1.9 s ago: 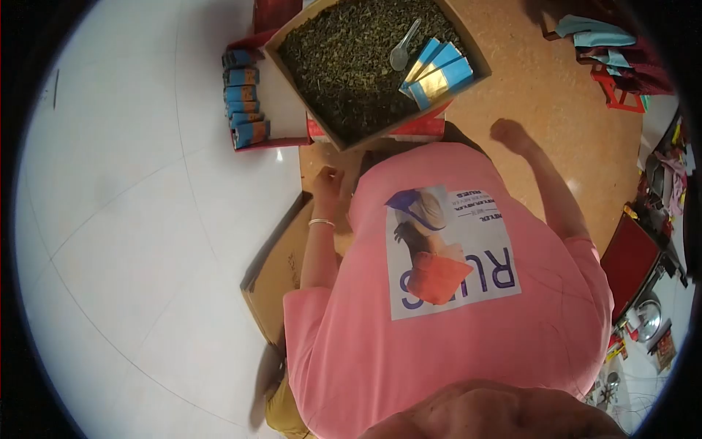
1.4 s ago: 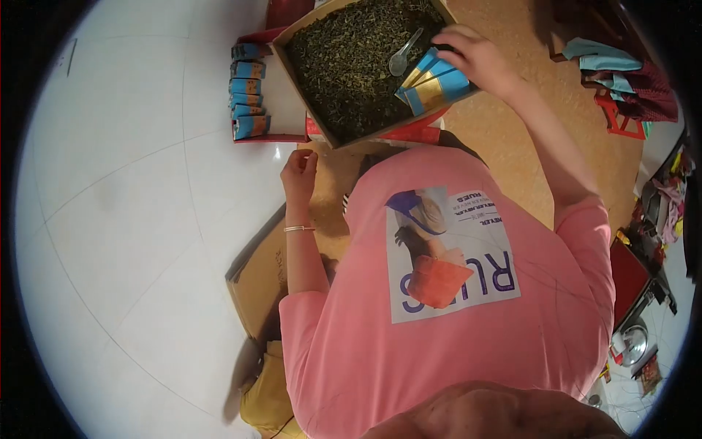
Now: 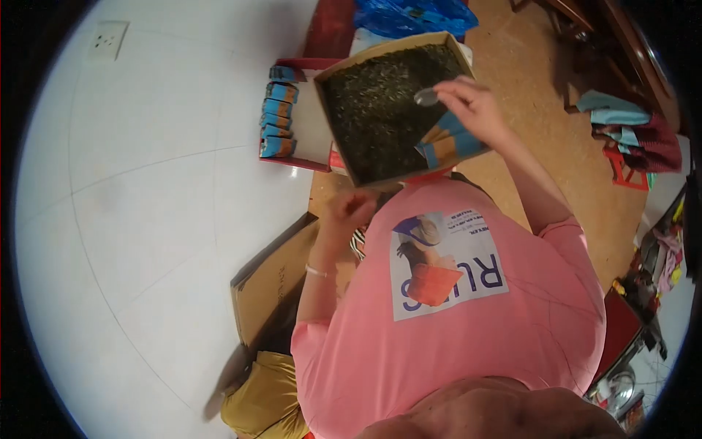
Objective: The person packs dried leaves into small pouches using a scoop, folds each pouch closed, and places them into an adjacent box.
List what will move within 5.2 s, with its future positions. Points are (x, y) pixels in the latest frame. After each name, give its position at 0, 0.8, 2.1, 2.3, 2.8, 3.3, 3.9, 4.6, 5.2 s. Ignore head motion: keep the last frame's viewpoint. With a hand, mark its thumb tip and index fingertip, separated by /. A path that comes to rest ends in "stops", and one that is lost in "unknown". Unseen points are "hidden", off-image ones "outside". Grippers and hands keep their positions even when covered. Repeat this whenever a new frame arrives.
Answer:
clear plastic scoop: (430, 97) (492, 108) (405, 119) (399, 119) (408, 123) (442, 91) (426, 105) (395, 113) (416, 115)
blue and gold pouch: (435, 132) (444, 125) (380, 128) (374, 129) (383, 128) (369, 127) (378, 127) (385, 123) (377, 122)
left hand: (374, 205)/(371, 201) (426, 143)/(419, 138) (384, 142)/(365, 115) (379, 144)/(360, 116) (388, 146)/(373, 116) (384, 144)/(362, 116) (386, 145)/(365, 119) (395, 142)/(374, 112) (389, 138)/(364, 112)
right hand: (442, 99)/(437, 91) (511, 113)/(505, 104) (410, 123)/(402, 115) (400, 118)/(392, 113) (412, 116)/(403, 114) (451, 103)/(449, 93) (435, 102)/(427, 103) (418, 130)/(409, 119) (425, 106)/(419, 109)

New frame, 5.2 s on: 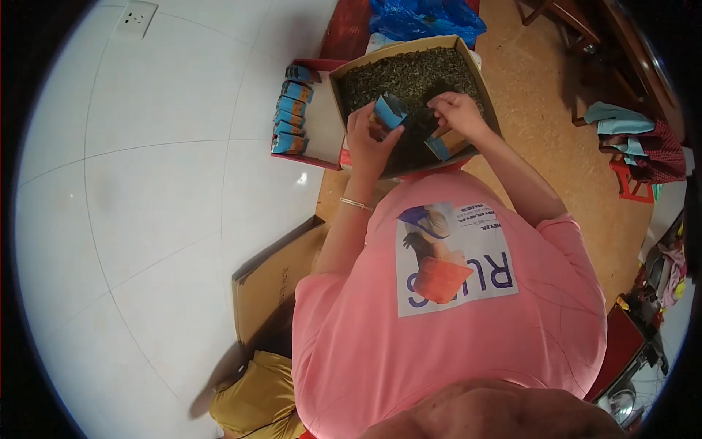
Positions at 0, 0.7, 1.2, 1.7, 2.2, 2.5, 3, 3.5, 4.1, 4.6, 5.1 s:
clear plastic scoop: (426, 112) (409, 103) (435, 103) (420, 100) (392, 125) (420, 90) (425, 92) (431, 101) (429, 97) (477, 98) (494, 108)
blue and gold pouch: (388, 113) (398, 113) (388, 118) (392, 119) (389, 126) (384, 124) (280, 104) (299, 92) stops
blue and gold pouch: (439, 138) (439, 138) (439, 138) (439, 138) (439, 138) (439, 138) (439, 138) (439, 138) (439, 138) (439, 138) (461, 113)
left hand: (399, 129)/(376, 103) (407, 131)/(387, 102) (401, 133)/(377, 106) (402, 136)/(380, 108) (397, 137)/(391, 109) (374, 125)/(368, 116) (267, 113)/(267, 112) (290, 94)/(288, 94) (286, 113)/(278, 116) (414, 141)/(415, 134) (462, 149)/(457, 122)
right hand: (434, 102)/(429, 105) (427, 113)/(419, 103) (444, 96)/(442, 89) (441, 89)/(431, 91) (416, 136)/(404, 127) (445, 99)/(435, 89) (444, 91)/(437, 85) (447, 100)/(445, 96) (447, 99)/(443, 93) (496, 105)/(490, 97) (515, 114)/(509, 106)

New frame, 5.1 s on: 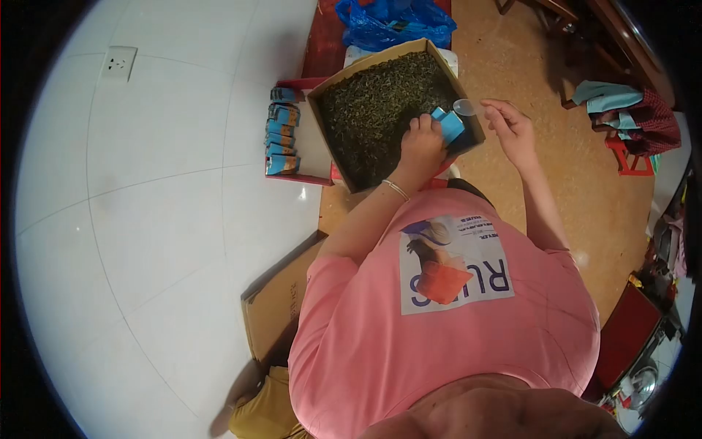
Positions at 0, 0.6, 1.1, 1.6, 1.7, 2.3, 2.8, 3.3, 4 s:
clear plastic scoop: (466, 108) (465, 96) (432, 114) (409, 134) (405, 132) (412, 110) (413, 107) (378, 136) (406, 129)
blue and gold pouch: (438, 116) (429, 124) (399, 127) (394, 142) (390, 141) (372, 142) stops
left hand: (443, 152)/(434, 126) (434, 151)/(419, 124) (413, 144)/(386, 118) (411, 157)/(385, 126) (405, 158)/(380, 129) (390, 155)/(362, 133) stops
right hand: (489, 110)/(481, 103) (485, 99)/(477, 92) (455, 114)/(446, 107) (415, 124)/(406, 129) (418, 119)/(409, 123) (418, 113)/(416, 109) (427, 97)/(419, 100) (397, 149)/(385, 138) (414, 122)/(412, 122)

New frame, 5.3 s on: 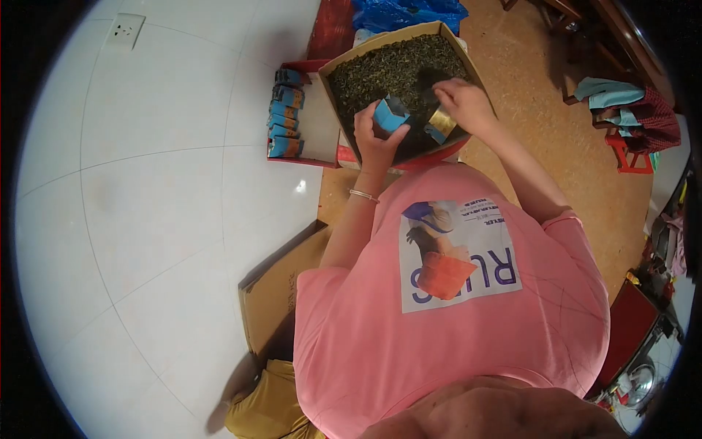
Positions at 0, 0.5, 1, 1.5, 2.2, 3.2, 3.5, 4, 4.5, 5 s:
clear plastic scoop: (429, 92) (414, 101) (413, 96) (430, 77) (422, 90) (393, 109) (405, 89) (430, 94) (433, 85) (427, 79)
blue and gold pouch: (389, 114) (391, 115) (391, 116) (392, 115) (392, 115) (387, 116) (377, 105) (372, 110) (365, 109) (276, 131)
left hand: (407, 128)/(379, 102) (408, 129)/(381, 103) (409, 129)/(382, 103) (407, 128)/(380, 103) (408, 128)/(382, 102) (408, 119)/(383, 91) (402, 106)/(366, 78) (371, 117)/(359, 94) (338, 113)/(337, 106) (268, 131)/(265, 130)
right hand: (439, 91)/(436, 84) (427, 89)/(421, 94) (433, 92)/(425, 88) (442, 82)/(436, 74) (439, 80)/(430, 81) (413, 120)/(404, 109) (433, 98)/(423, 87) (452, 96)/(445, 88) (453, 85)/(445, 78) (445, 76)/(438, 71)

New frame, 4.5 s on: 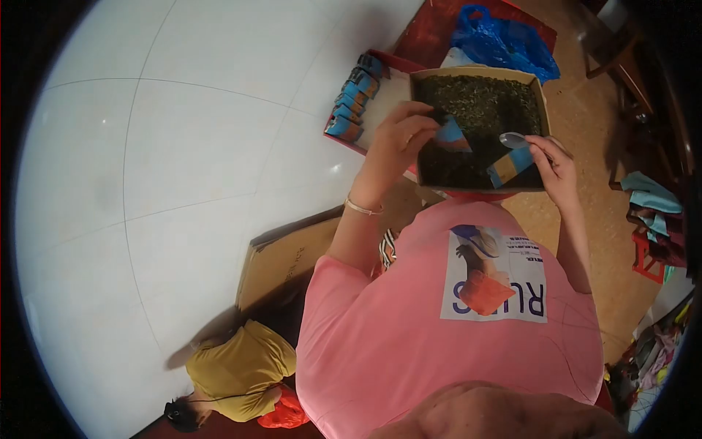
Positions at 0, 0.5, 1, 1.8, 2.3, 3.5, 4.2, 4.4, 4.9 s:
clear plastic scoop: (516, 140) (509, 130) (508, 133) (509, 129) (542, 146) (518, 152) (527, 144) (507, 154) (522, 144)
blue and gold pouch: (450, 136) (346, 113) (357, 97) stops
blue and gold pouch: (509, 167) (509, 167) (509, 167) (509, 167) (509, 167) (488, 148) (479, 150) stops
left hand: (429, 132)/(431, 125) (340, 110)/(337, 108) (353, 95)/(351, 94) (341, 99)/(343, 98) (475, 152)/(472, 143) (486, 168)/(484, 133) (485, 168)/(481, 134) stops
right hand: (533, 148)/(528, 139) (527, 134)/(522, 127) (522, 139)/(520, 135) (525, 135)/(522, 128) (557, 156)/(554, 148) (527, 156)/(522, 150) (535, 149)/(533, 143) (514, 157)/(512, 152) (539, 142)/(530, 141)

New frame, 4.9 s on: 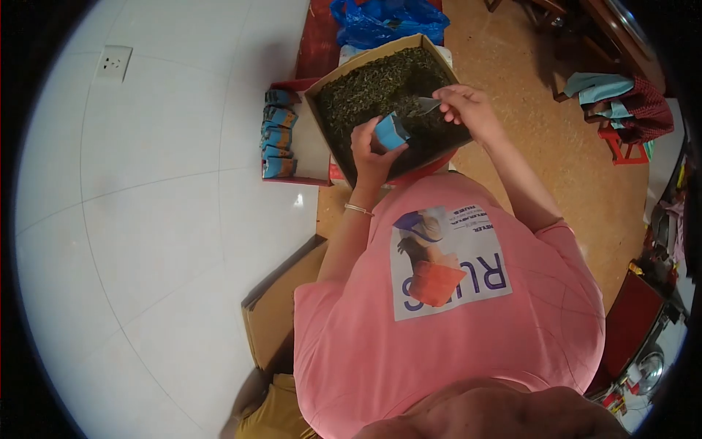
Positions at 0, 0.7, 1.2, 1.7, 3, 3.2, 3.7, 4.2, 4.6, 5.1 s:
clear plastic scoop: (426, 104) (407, 114) (423, 133) (430, 106) (418, 128) (423, 114) (401, 124) (424, 131) (418, 119) (402, 123)
right hand: (442, 94)/(433, 97) (426, 124)/(419, 114) (432, 132)/(429, 132) (443, 95)/(436, 100) (427, 118)/(423, 121) (440, 103)/(433, 106) (420, 131)/(412, 123) (431, 128)/(430, 125) (432, 108)/(427, 112) (419, 121)/(412, 115)

